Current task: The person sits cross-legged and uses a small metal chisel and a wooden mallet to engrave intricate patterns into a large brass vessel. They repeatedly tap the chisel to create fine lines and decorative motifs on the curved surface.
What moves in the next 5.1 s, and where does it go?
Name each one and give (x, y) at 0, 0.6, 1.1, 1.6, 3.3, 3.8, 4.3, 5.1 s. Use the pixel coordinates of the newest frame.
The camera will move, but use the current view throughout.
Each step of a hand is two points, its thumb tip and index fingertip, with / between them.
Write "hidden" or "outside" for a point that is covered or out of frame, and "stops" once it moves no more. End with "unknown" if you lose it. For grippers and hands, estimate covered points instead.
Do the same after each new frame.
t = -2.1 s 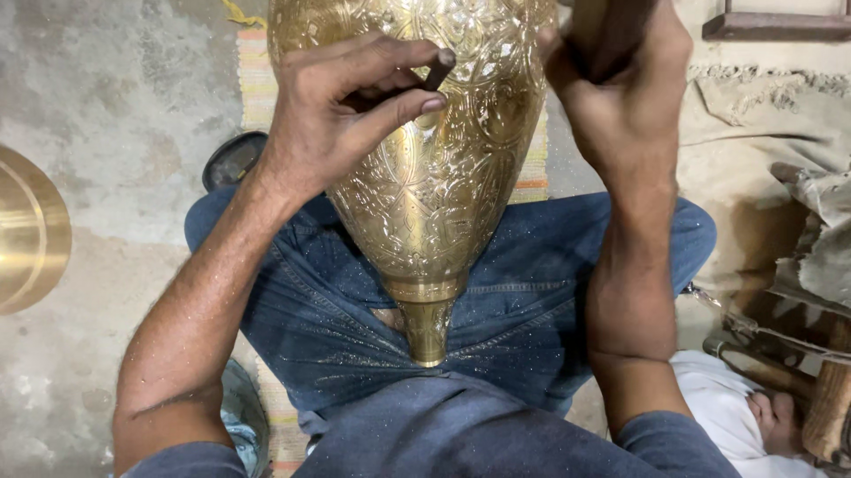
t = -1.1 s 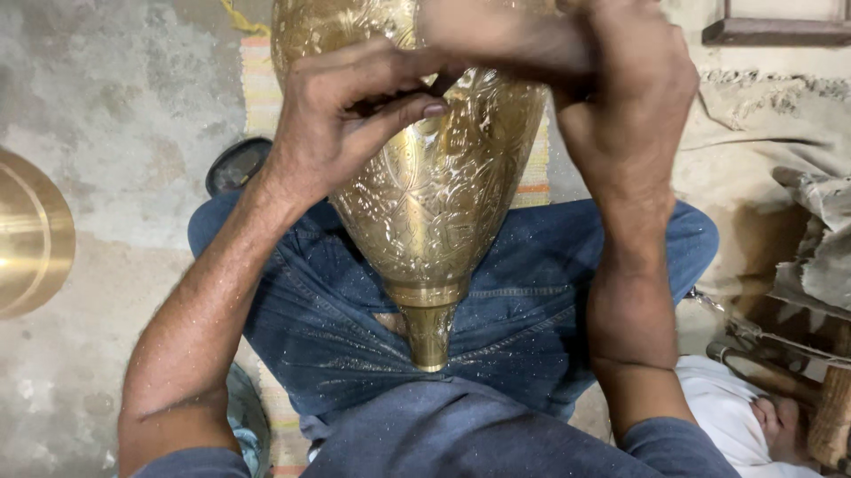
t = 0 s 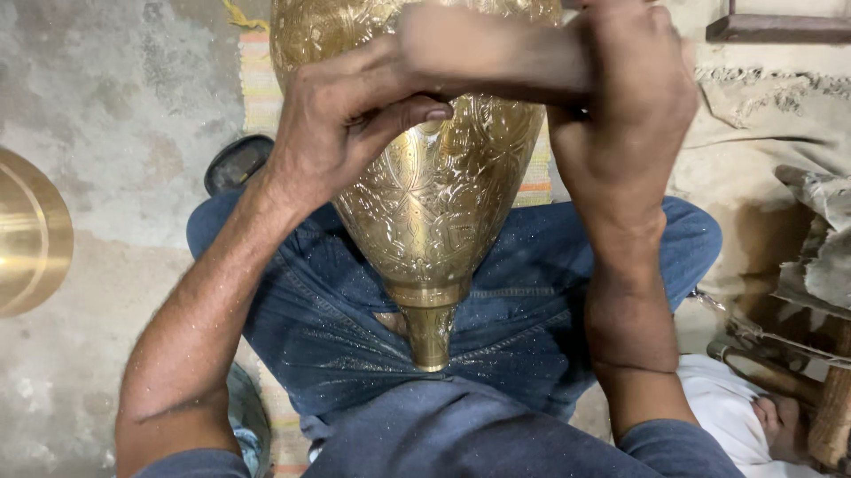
small metal chisel: hidden (314, 60) (413, 93) (446, 67) (394, 117) (392, 117) (456, 76) (450, 80)
wooden mallet stick: (519, 57) (578, 21) (538, 36) (559, 23) (308, 40) (335, 43) (493, 25) (577, 51)
left hand: (434, 117)/(441, 79) (344, 77)/(319, 38) (418, 103)/(396, 67) (447, 99)/(440, 63) (408, 123)/(378, 114) (404, 125)/(380, 117) (445, 107)/(449, 67) (444, 110)/(448, 60)
right hand: (551, 73)/(579, 26) (565, 55)/outside (558, 69)/(567, 15) (587, 55)/outside (565, 33)/(551, 5) (558, 50)/(545, 17) (574, 48)/(611, 1) (642, 60)/(664, 40)

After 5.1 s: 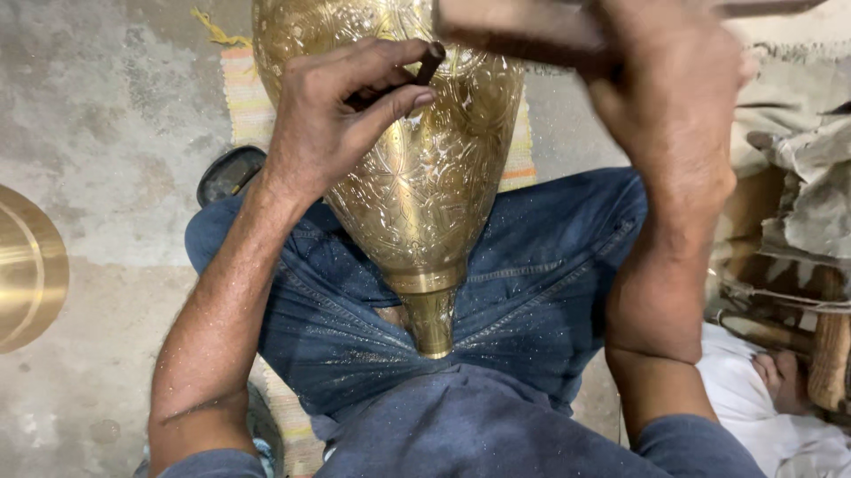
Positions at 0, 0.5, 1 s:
small metal chisel: (428, 68) (372, 73) (376, 116)
wooden mallet stick: (545, 32) (530, 25) (380, 39)
left hand: (425, 98)/(424, 49) (392, 89)/(372, 52) (390, 116)/(360, 112)
right hand: (607, 34)/(625, 12) (555, 32)/outside (529, 28)/outside

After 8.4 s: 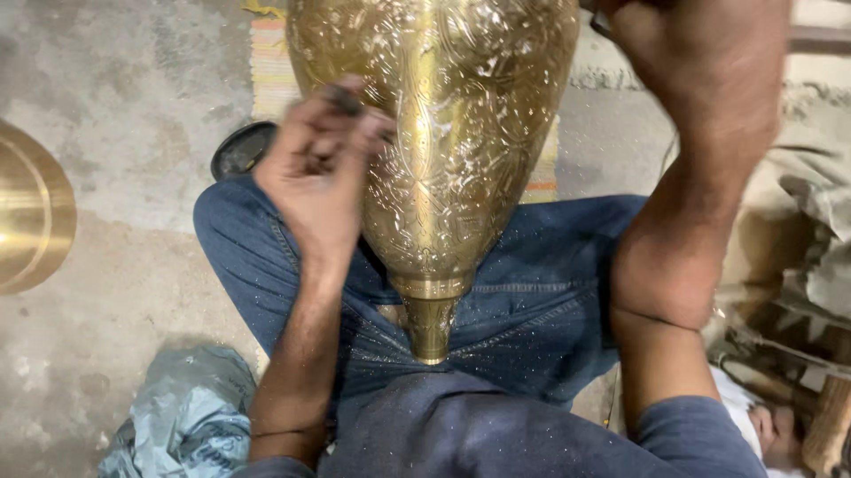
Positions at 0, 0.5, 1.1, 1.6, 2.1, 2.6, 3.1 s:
small metal chisel: (356, 108) (417, 128) (447, 125) (448, 127) (455, 120) (364, 96) (433, 111)
wooden mallet stick: hidden (522, 11) (602, 12) (503, 62) (589, 25) (539, 17) (546, 18)
left hand: (365, 115)/(347, 93) (423, 143)/(409, 122) (447, 149)/(439, 115) (452, 149)/(441, 116) (453, 148)/(448, 117) (390, 115)/(378, 97) (439, 133)/(428, 98)
right hand: (619, 16)/outside (580, 32)/outside (572, 38)/outside (538, 64)/(541, 29) (508, 66)/(556, 52) (566, 36)/outside (568, 37)/outside

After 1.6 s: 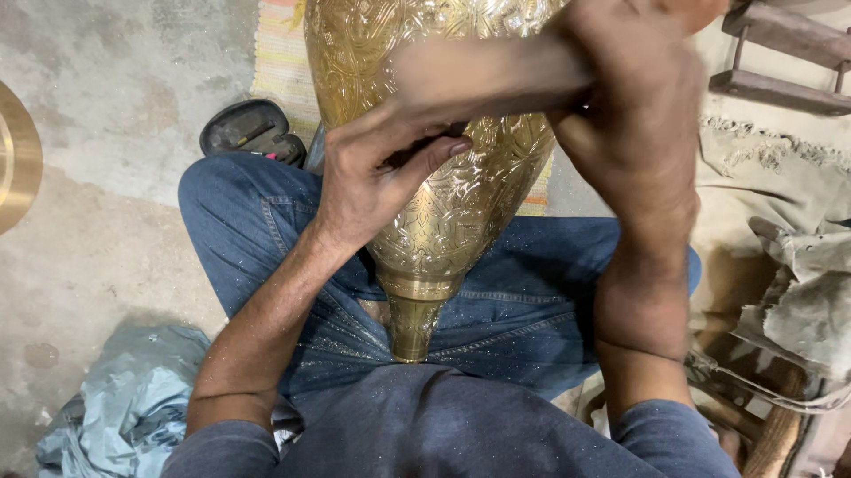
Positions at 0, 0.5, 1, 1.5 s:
small metal chisel: (455, 130) (462, 124) (375, 88) (442, 112)
wooden mallet stick: (519, 74) (608, 52) (558, 36) (566, 38)
left hand: (456, 152)/(449, 119) (456, 152)/(455, 121) (399, 110)/(390, 91) (445, 135)/(439, 99)
right hand: (552, 82)/(561, 48) (524, 80)/(573, 73) (580, 58)/(588, 16) (582, 60)/(590, 16)

